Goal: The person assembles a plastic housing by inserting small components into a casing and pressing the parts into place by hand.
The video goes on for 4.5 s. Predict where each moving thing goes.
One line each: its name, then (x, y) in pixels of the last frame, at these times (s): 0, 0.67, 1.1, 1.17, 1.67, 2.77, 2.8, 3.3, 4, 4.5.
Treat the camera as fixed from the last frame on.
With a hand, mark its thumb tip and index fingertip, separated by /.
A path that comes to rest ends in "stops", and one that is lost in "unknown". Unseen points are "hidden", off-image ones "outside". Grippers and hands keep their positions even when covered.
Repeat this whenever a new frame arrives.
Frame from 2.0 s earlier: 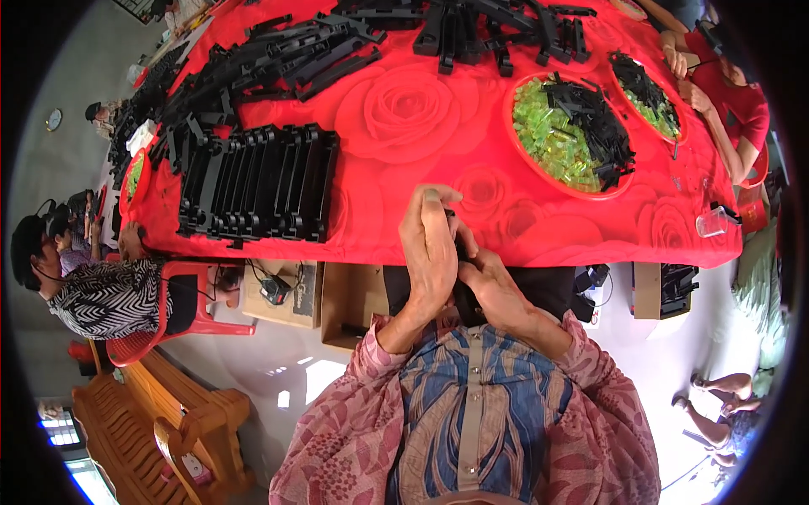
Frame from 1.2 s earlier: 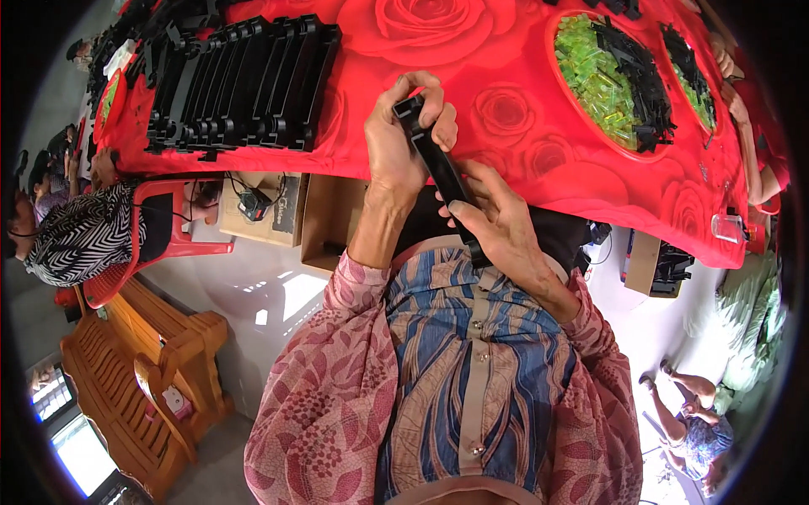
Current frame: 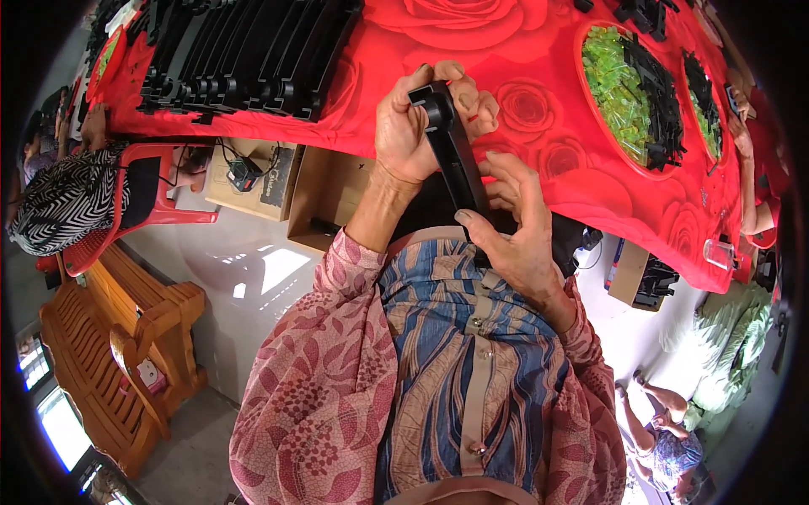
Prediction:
long black plastic casing: (458, 169) (470, 167) (513, 142) (510, 143) (509, 147) (465, 141) (463, 141) (465, 149) (459, 157) (475, 165)
left hand: (418, 64)/(454, 76) (421, 60)/(485, 64) (470, 123)/(499, 128) (483, 144)/(501, 135) (493, 158)/(501, 141) (426, 56)/(456, 38) (422, 56)/(453, 38) (433, 68)/(462, 63) (428, 89)/(450, 79) (461, 101)/(478, 89)
right hand: (461, 219)/(492, 159) (481, 236)/(494, 168) (495, 208)/(528, 157) (495, 209)/(528, 158) (504, 198)/(525, 158) (464, 163)/(465, 145) (462, 161)/(461, 143) (465, 171)/(463, 155) (455, 165)/(460, 176) (471, 163)/(464, 178)

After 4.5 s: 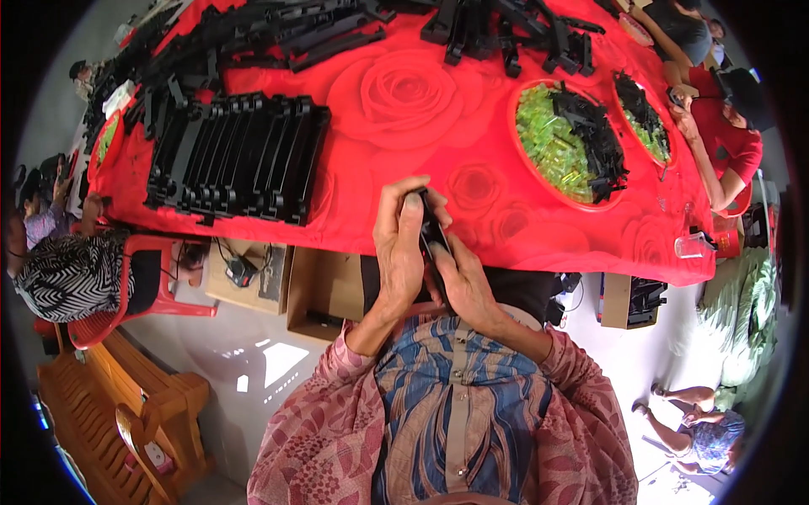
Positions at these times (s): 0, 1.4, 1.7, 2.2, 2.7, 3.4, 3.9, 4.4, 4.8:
long black plastic casing: (435, 246) (440, 250) (439, 247) (425, 252) (417, 253) (409, 257) (418, 263) (428, 257) (432, 255)
left hand: (413, 197)/(426, 183) (423, 199)/(429, 184) (420, 190)/(426, 176) (391, 201)/(401, 182) (376, 205)/(385, 188) (374, 220)/(376, 203) (395, 227)/(386, 207) (410, 220)/(401, 200) (414, 214)/(404, 195)
right hand: (432, 245)/(430, 258) (442, 246)/(430, 251) (449, 238)/(436, 249) (430, 267)/(414, 235) (417, 260)/(407, 238) (409, 262)/(404, 268) (419, 263)/(420, 284) (430, 256)/(419, 270) (430, 249)/(418, 266)

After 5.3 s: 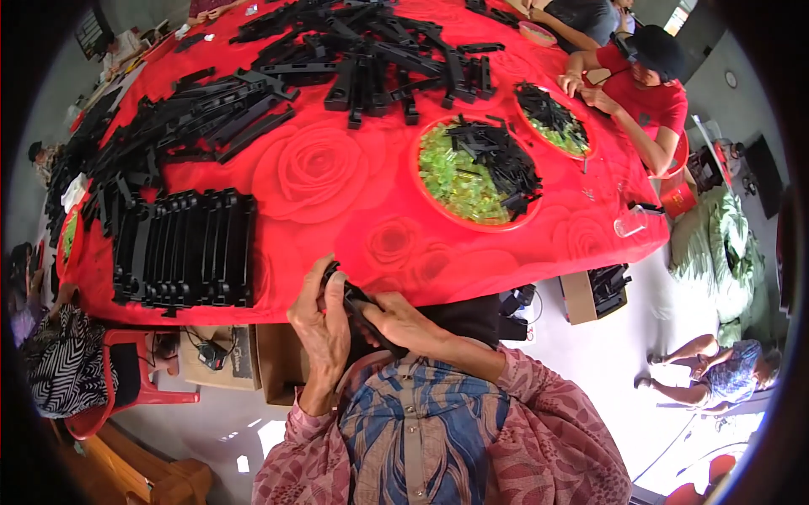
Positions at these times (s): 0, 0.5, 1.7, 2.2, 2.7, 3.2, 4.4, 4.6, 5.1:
long black plastic casing: (362, 307) (363, 307) (391, 266) (385, 263) (395, 272) (398, 274) (402, 279) (400, 297) (398, 313)
left hand: (335, 276)/(329, 260) (345, 282)/(328, 257) (387, 287)/(379, 274) (382, 278)/(393, 286) (392, 291)/(387, 286) (395, 297)/(388, 289) (386, 292)/(391, 288) (390, 307)/(396, 305) (389, 319)/(398, 318)
right hand: (355, 306)/(353, 322) (360, 302)/(353, 318) (402, 243)/(427, 208) (415, 239)/(414, 234) (403, 269)/(404, 261) (406, 275)/(408, 272) (435, 239)/(439, 216) (413, 278)/(407, 254) (408, 300)/(415, 289)

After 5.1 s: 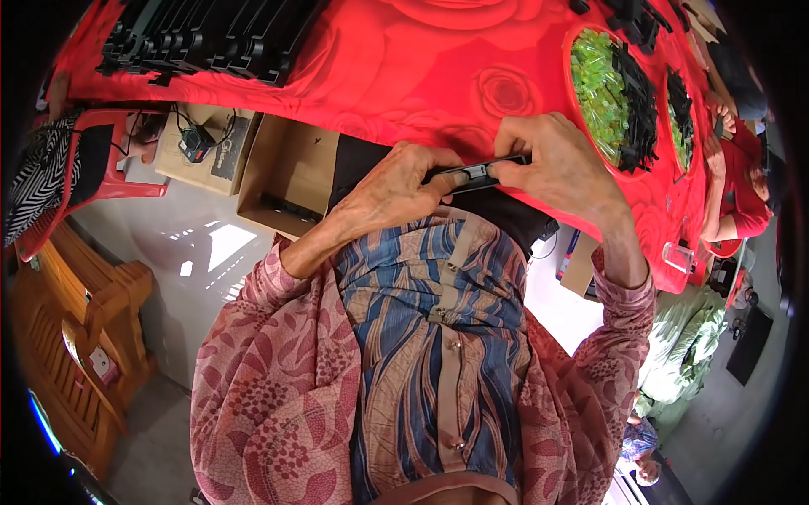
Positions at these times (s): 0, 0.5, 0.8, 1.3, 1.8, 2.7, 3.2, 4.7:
long black plastic casing: (470, 178) (476, 170) (478, 162) (468, 138) stops
left hand: (455, 179)/(460, 182) (469, 171)/(465, 178) (472, 165)/(472, 174) (460, 141)/(462, 154) (460, 142)/(461, 148) (468, 147)/(471, 142) (466, 149)/(470, 142) (465, 144)/(465, 135)
right hand: (500, 171)/(511, 164) (509, 157)/(524, 151) (508, 153)/(505, 140) (546, 93)/(546, 67) (530, 138)/(525, 125) (500, 157)/(497, 141) (497, 158)/(492, 145) (481, 149)/(493, 132)

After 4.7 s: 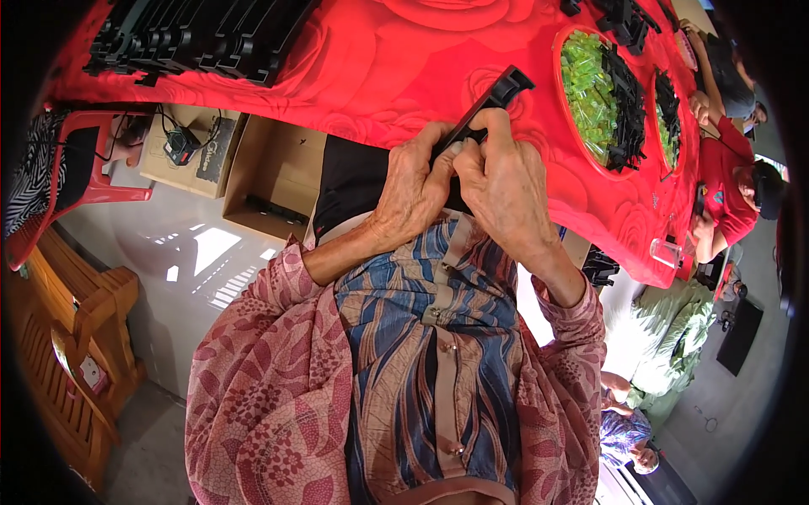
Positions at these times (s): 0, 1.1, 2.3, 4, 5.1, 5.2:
long black plastic casing: (461, 135) (456, 143) (456, 144) (478, 157) (459, 178) (460, 171)
left hand: (455, 144)/(456, 136) (450, 150)/(453, 142) (457, 145)/(460, 145) (461, 159)/(453, 183) (459, 175)/(460, 192) (459, 168)/(462, 188)
right hand: (472, 150)/(484, 133) (465, 153)/(476, 133) (475, 140)/(473, 142) (541, 85)/(504, 100) (511, 109)/(489, 128) (509, 100)/(486, 118)

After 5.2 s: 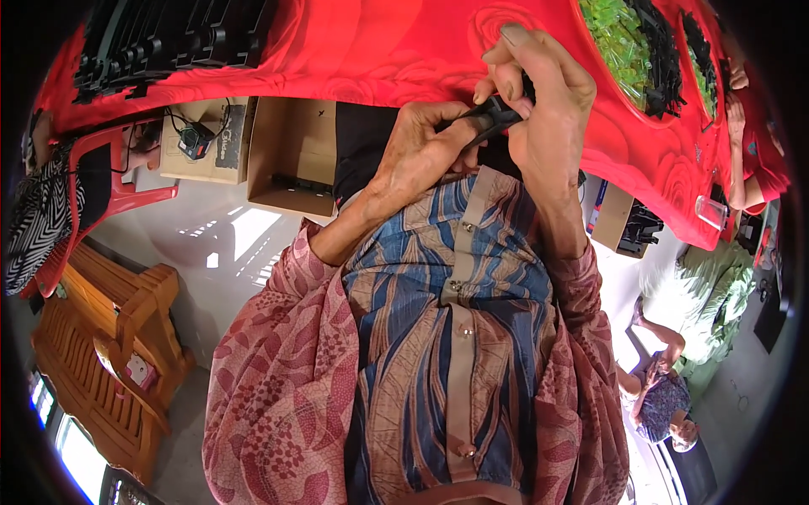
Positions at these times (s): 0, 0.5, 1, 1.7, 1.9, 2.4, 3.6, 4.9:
long black plastic casing: (475, 125) (478, 119) (472, 123) (471, 153) (465, 149) (473, 141) (478, 140) (479, 65)
left hand: (477, 122)/(484, 144) (469, 122)/(482, 132) (468, 130)/(477, 141) (456, 159)/(461, 159) (450, 150)/(467, 145) (450, 130)/(478, 137) (455, 116)/(482, 151) (456, 69)/(486, 67)
right hand: (516, 35)/(493, 59) (533, 26)/(506, 47) (532, 36)/(509, 53) (508, 152)/(500, 134) (510, 124)/(497, 102) (515, 83)/(507, 75) (516, 66)/(511, 57) (480, 75)/(485, 52)

